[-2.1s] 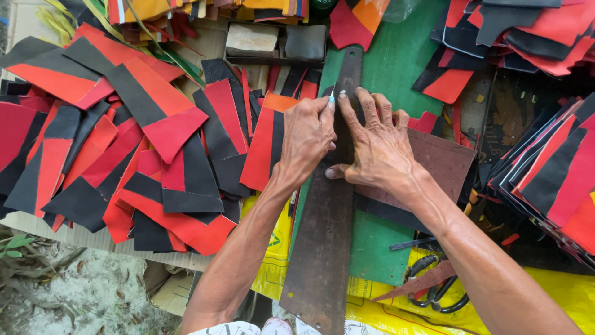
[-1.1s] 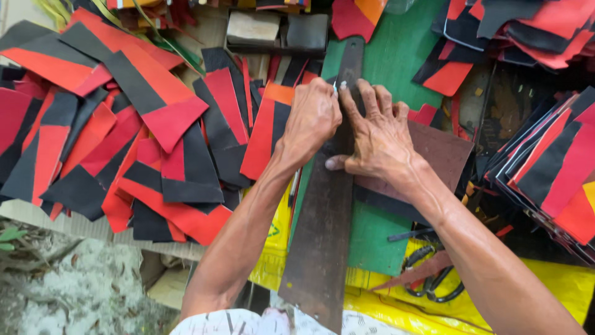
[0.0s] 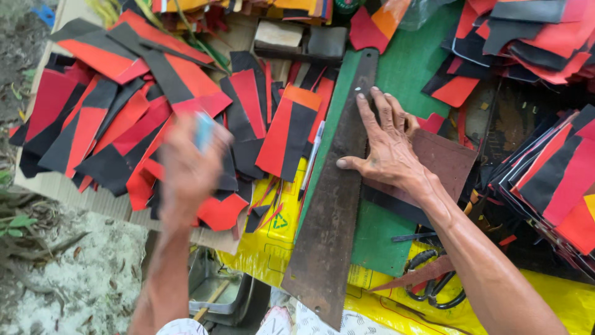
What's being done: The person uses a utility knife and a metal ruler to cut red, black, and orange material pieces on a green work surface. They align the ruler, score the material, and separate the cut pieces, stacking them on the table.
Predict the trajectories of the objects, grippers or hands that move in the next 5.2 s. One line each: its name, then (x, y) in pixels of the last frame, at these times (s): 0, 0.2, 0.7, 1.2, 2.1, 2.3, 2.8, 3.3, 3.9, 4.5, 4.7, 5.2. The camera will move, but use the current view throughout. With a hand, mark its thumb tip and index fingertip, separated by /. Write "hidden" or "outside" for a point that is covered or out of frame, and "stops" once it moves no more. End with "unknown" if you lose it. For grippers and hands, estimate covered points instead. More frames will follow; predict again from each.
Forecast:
rusty saw blade: (335, 205) (335, 205) (332, 199) (159, 129) (167, 131) stops
light blue utility knife: (204, 130) (268, 228) (260, 243) (138, 201) (160, 145) stops
black leather piece with orange triangle: (353, 154) (353, 154) (353, 154) (353, 154) (342, 108) (317, 130) (340, 142) stops
brown rectangular template board: (426, 173) (426, 173) (426, 173) (426, 173) (426, 173) (426, 173) (409, 167) (451, 197) (447, 282) (439, 268) (432, 272) (418, 252)
left hand: (224, 131)/(215, 137) (284, 236)/(274, 241) (282, 257)/(279, 240) (169, 198)/(153, 187) (339, 141)/(330, 110) (312, 148)/(310, 130) (318, 162)/(322, 143) (317, 163)/(322, 143) (320, 168)/(325, 147) (319, 167)/(321, 148) stops
right hand: (339, 170)/(360, 98) (340, 167)/(364, 98) (384, 136)/(404, 104) (367, 134)/(396, 80) (349, 169)/(365, 151) (408, 181)/(431, 156) (423, 193)/(476, 143) (530, 196)/(527, 187) (435, 186)/(437, 163) (431, 177)/(434, 154) (426, 181)/(434, 150) (405, 170)/(414, 136)

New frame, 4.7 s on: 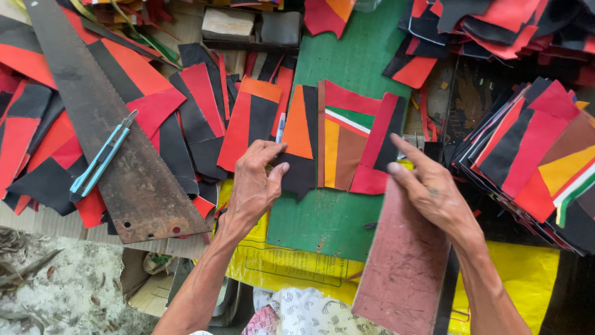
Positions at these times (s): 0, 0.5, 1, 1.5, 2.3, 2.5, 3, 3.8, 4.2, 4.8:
black leather piece with orange triangle: (299, 140) (299, 142) (298, 141) (297, 143) (301, 190) stops
brown rectangular template board: (405, 261) (390, 242) (407, 272) (401, 271) (384, 83) (346, 134) (340, 141) stops
left hand: (282, 166)/(284, 145) (282, 167)/(283, 147) (276, 166)/(282, 146) (279, 167)/(282, 148) (311, 98)/(311, 67) (299, 116)/(298, 94) (297, 127)/(297, 106) (299, 126)/(289, 102) (285, 137)/(286, 90) (281, 163)/(292, 104)
right hand: (394, 169)/(400, 135) (371, 160)/(378, 123) (405, 181)/(407, 155) (397, 183)/(399, 162) (507, 62)/(489, 56) (408, 139)/(413, 99) (405, 154)/(409, 132) (382, 171)/(390, 145) (383, 175)/(392, 146) (386, 177)/(388, 144)

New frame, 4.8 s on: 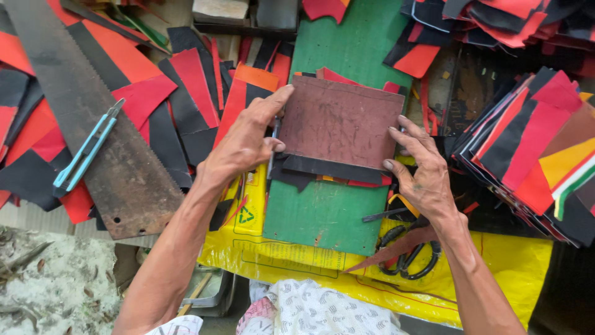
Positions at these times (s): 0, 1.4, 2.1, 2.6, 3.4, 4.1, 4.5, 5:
left hand: (278, 149)/(290, 87) (299, 154)/(304, 111) (300, 164)/(312, 116) (300, 162)/(312, 115) (299, 158)/(309, 114) (298, 160)/(308, 113) (310, 85)/(317, 70) (342, 80)/(338, 76)
right hand: (387, 163)/(390, 129) (369, 199)/(381, 141) (367, 196)/(382, 144) (367, 194)/(382, 144) (339, 183)/(356, 151) (350, 160)/(366, 125) (354, 139)/(364, 114) (355, 136)/(364, 111)

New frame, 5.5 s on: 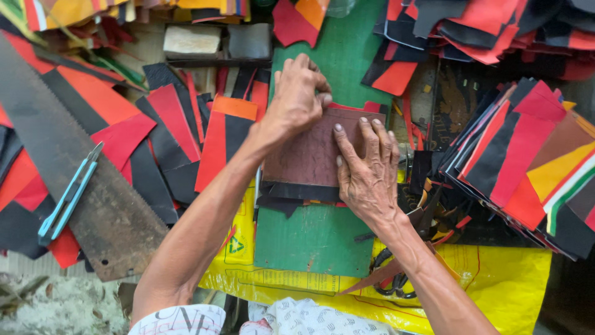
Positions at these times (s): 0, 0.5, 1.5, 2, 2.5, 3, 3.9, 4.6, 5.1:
left hand: (325, 92)/(326, 86) (271, 216)/(262, 196) (272, 196)/(264, 189) (271, 194)/(267, 188) (272, 195)/(270, 186) (270, 194)/(268, 184) (263, 179)/(259, 175) (266, 116)/(270, 83) (273, 131)/(265, 86)
right hand: (341, 160)/(339, 129) (319, 171)/(317, 128) (317, 169)/(311, 132) (317, 168)/(310, 133) (316, 170)/(310, 133) (316, 169)/(310, 133) (304, 184)/(311, 132) stops

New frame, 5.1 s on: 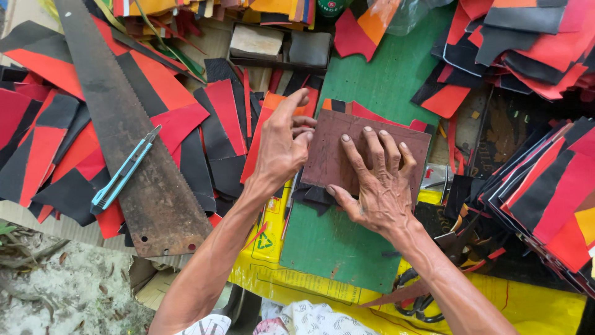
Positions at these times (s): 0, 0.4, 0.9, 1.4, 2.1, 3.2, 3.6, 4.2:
brown rectangular template board: (363, 159) (363, 159) (363, 159) (363, 159) (374, 167) (411, 133) (408, 132) (354, 164)
narrow brown leather strip: hidden hidden hidden hidden hidden (345, 156) (343, 136) (110, 87)
left hand: (307, 136)/(307, 92) (301, 136)/(316, 99) (322, 168)/(342, 129) (315, 150)/(331, 112) (345, 125)/(362, 126) (343, 130)/(350, 111) (335, 135)/(335, 100) (30, 99)/outside
right hand: (330, 192)/(346, 140) (329, 193)/(344, 140) (343, 183)/(362, 138) (365, 204)/(384, 149) (364, 211)/(388, 138) (412, 180)/(405, 159) (407, 180)/(408, 147) (343, 220)/(363, 151)

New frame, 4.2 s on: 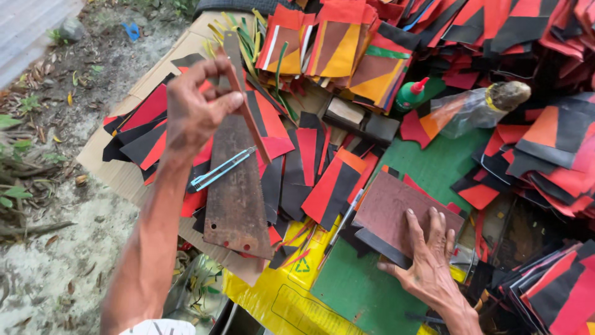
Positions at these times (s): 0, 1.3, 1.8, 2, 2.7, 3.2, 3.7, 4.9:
brown rectangular template board: (404, 219) (417, 184) (417, 184) (417, 184) (417, 184) (417, 184) (417, 184) (407, 230)
narrow brown leather strip: (246, 112) hidden hidden (249, 51) stops
orange-tan leather strip: hidden hidden outside outside (436, 22) (415, 230) (356, 199) (322, 200)
left hand: (238, 97)/(230, 68) outside outside outside (407, 63)/(420, 47) (391, 271)/(396, 258) (346, 248)/(348, 238) (319, 237)/(325, 228)
right hand: (380, 268)/(411, 213) (397, 180)/(422, 150) (403, 226)/(411, 213) unknown

